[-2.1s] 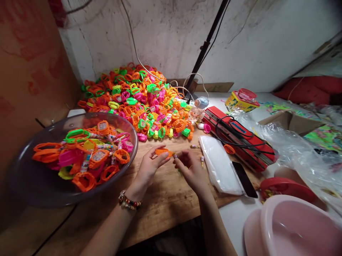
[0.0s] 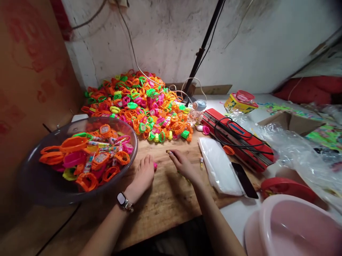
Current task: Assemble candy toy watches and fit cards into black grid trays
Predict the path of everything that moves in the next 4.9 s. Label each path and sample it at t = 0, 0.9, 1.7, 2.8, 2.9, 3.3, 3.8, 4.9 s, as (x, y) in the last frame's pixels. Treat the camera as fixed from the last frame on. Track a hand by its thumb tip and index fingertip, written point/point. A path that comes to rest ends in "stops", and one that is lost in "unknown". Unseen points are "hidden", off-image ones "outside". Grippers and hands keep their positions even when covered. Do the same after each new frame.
pink toy watch: (155, 166) (156, 181) (159, 184) hidden hidden hidden hidden hidden
green toy watch: hidden (181, 171) (181, 171) (182, 164) (184, 163) (162, 171) (154, 187) (80, 158)
wrapped candy stick: (169, 152) (158, 179) hidden hidden hidden hidden hidden hidden
wrapped candy stick: (201, 163) (201, 163) (201, 163) hidden hidden (179, 172) (170, 191) hidden
left hand: (150, 167)/(153, 157) (154, 183)/(157, 184) (157, 186)/(159, 187) (186, 167)/(182, 161) (189, 168)/(186, 163) (164, 170)/(159, 164) (161, 198)/(149, 179) unknown
right hand: (170, 155)/(166, 155) (160, 184)/(159, 179) (162, 189)/(160, 182) (200, 162)/(197, 159) (200, 163)/(196, 159) (183, 174)/(179, 166) (172, 198)/(167, 182) (174, 143)/(172, 135)

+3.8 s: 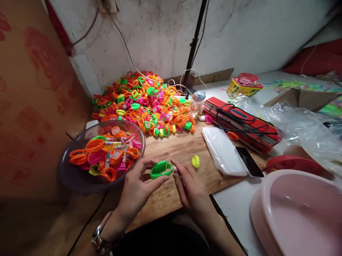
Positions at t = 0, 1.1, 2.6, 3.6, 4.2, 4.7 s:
green toy watch: (161, 170) (101, 155) (101, 155) (101, 155) hidden hidden
yellow toy watch: (196, 161) (196, 161) (173, 149) (161, 156) (126, 130) hidden
wrapped candy stick: hidden hidden (184, 143) (173, 156) hidden hidden
right hand: (176, 176)/(171, 165) (177, 134)/(175, 128) (185, 140)/(186, 141) (171, 164)/(173, 155) (128, 144)/(131, 140) (107, 139)/(106, 132)

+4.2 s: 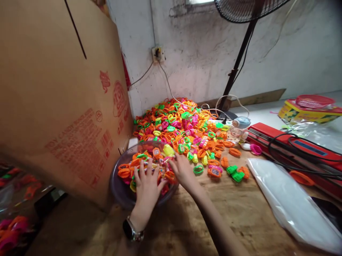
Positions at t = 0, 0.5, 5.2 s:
left hand: (165, 179)/(160, 166) (142, 164)/(136, 156) unknown
right hand: (170, 165)/(171, 161) (150, 156)/(149, 149) unknown

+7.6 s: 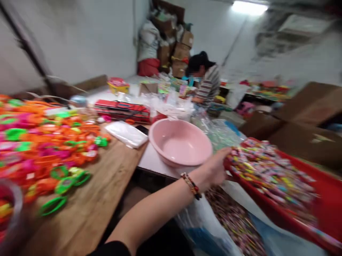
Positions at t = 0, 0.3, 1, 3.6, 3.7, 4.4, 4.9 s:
red plastic scoop: (291, 193) (204, 148) (126, 152) hidden hidden hidden hidden
heap of wrapped candy sticks: (270, 174) (190, 142) (111, 157) (84, 157) stops
green toy watch: hidden hidden hidden hidden hidden (67, 190) (70, 199)
yellow toy watch: hidden hidden hidden (62, 202) (62, 203) (65, 185) (69, 192)
wrapped candy stick: hidden hidden hidden hidden hidden (82, 153) (63, 191)
left hand: (231, 151)/(239, 155) (166, 126)/(176, 130) (120, 177)/(107, 163) (51, 219)/(60, 199) (50, 220)/(56, 201) (55, 187)/(57, 186) (65, 199)/(59, 191)

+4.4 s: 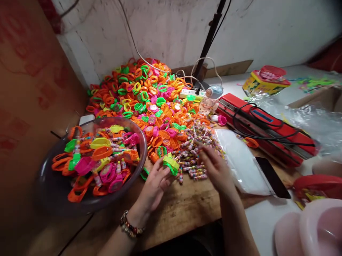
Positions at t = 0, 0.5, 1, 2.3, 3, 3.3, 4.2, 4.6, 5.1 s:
green toy watch: (170, 167) (164, 169) (162, 169) (157, 187) (157, 207) (111, 188) (108, 166) stops
green toy watch: (144, 174) (144, 174) (144, 174) (144, 174) (144, 174) (144, 174) (158, 179) (161, 184) (159, 187)
wrapped candy stick: (198, 144) (171, 172) (174, 168) (167, 187) (167, 208) (130, 172) hidden hidden hidden
left hand: (171, 167)/(167, 158) (165, 172)/(164, 159) (162, 169)/(160, 160) (151, 188)/(160, 179) (152, 210)/(165, 197) (108, 197)/(114, 178) (159, 182)/(161, 171) (161, 184)/(157, 177) (162, 190)/(156, 183)
right hand: (203, 150)/(199, 143) (173, 172)/(175, 163) (174, 174)/(172, 165) (164, 196)/(162, 184) (162, 207)/(165, 216) (169, 191)/(173, 171) (179, 191)/(174, 187) (177, 194)/(169, 183) (170, 199)/(171, 182)

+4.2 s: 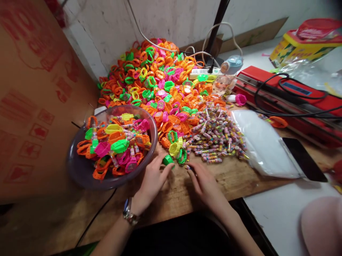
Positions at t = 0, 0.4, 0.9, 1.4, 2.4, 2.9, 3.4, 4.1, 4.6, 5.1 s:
green toy watch: (168, 160) (171, 163) (169, 166) (170, 167) (141, 148) stops
orange toy watch: hidden hidden hidden hidden hidden (176, 152) (172, 158) (171, 162) (168, 170) (108, 144)
wrapped candy stick: hidden hidden hidden hidden hidden (206, 153) (184, 170) (186, 161) (178, 174) hidden
left hand: (170, 162)/(171, 153) (171, 162)/(167, 157) (172, 168)/(165, 162) (174, 170)/(167, 165) (173, 144)/(167, 137) (177, 151)/(172, 146) (178, 160)/(172, 150) (179, 166)/(171, 152) (177, 173)/(171, 162) (169, 156)/(171, 146)
right hand: (190, 170)/(184, 167) (186, 171)/(179, 162) (181, 176)/(181, 161) (181, 173)/(183, 159) (207, 159)/(203, 156) (211, 157)/(206, 150) (193, 170)/(186, 154) (187, 172)/(182, 155) (176, 174)/(182, 180) (193, 158)/(190, 150)

